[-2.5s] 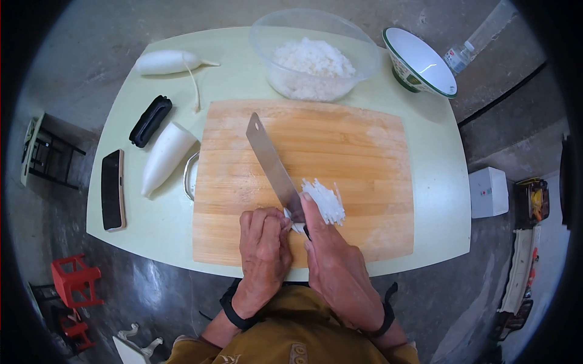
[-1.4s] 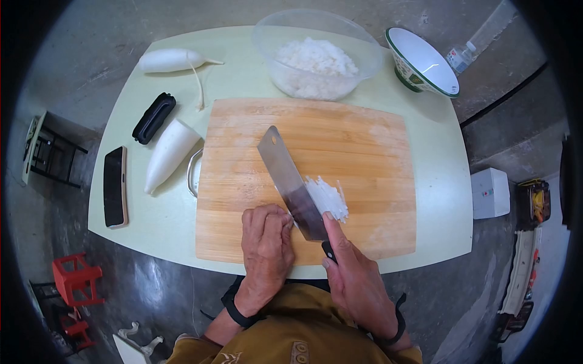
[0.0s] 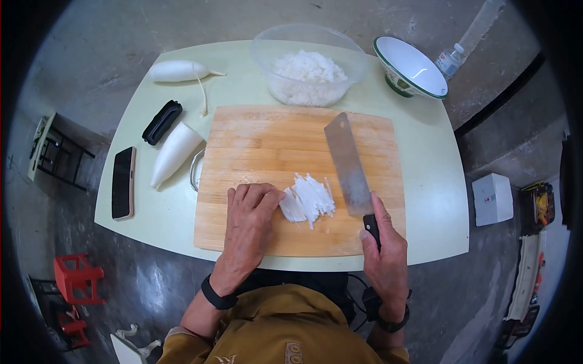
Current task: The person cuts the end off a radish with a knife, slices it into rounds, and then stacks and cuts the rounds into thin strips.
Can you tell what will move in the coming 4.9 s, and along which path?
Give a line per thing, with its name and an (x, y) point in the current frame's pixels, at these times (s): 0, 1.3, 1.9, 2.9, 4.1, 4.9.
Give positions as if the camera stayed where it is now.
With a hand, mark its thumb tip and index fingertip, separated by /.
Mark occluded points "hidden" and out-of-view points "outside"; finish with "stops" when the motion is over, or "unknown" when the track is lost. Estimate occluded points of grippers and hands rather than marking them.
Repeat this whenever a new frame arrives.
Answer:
steel cleaver with black handle: (351, 173) (278, 173) (273, 168) (298, 154) (330, 155) (353, 167)
bunch of thin white radish strips: (307, 199) (287, 203) (288, 208) (287, 208) (290, 211) (292, 193)
left hand: (266, 211)/(280, 196) (277, 223)/(275, 209) (276, 226)/(287, 198) (278, 224)/(287, 194) (276, 224)/(298, 195) (294, 214)/(302, 187)
right hand: (366, 235)/(375, 195) (322, 225)/(310, 184) (317, 224)/(306, 181) (337, 218)/(333, 173) (352, 224)/(359, 183) (365, 230)/(375, 196)

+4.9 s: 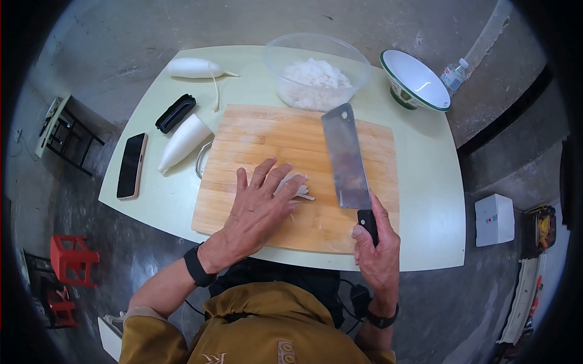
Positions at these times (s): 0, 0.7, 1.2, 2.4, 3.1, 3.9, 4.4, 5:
steel cleaver with black handle: (349, 166) (345, 169) (344, 170) (320, 156) (344, 153) (355, 157) (354, 160) (350, 161)
left hand: (289, 207)/(299, 181) (297, 206)/(300, 198) (277, 188)/(280, 184) (304, 201)/(293, 190) (278, 198)/(276, 195) (288, 213)/(278, 200) (279, 212)/(275, 205) (287, 219)/(285, 215)
right hand: (356, 227)/(368, 196) (353, 229)/(364, 198) (352, 229)/(362, 198) (328, 228)/(343, 189) (347, 222)/(365, 187) (355, 224)/(372, 190) stops

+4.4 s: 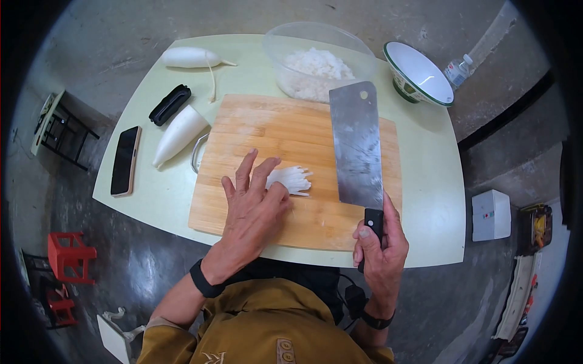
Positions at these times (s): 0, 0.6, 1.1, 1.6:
left hand: (279, 208)/(276, 201) (288, 216)/(287, 211) (285, 213)/(281, 213) (279, 195)/(281, 191)

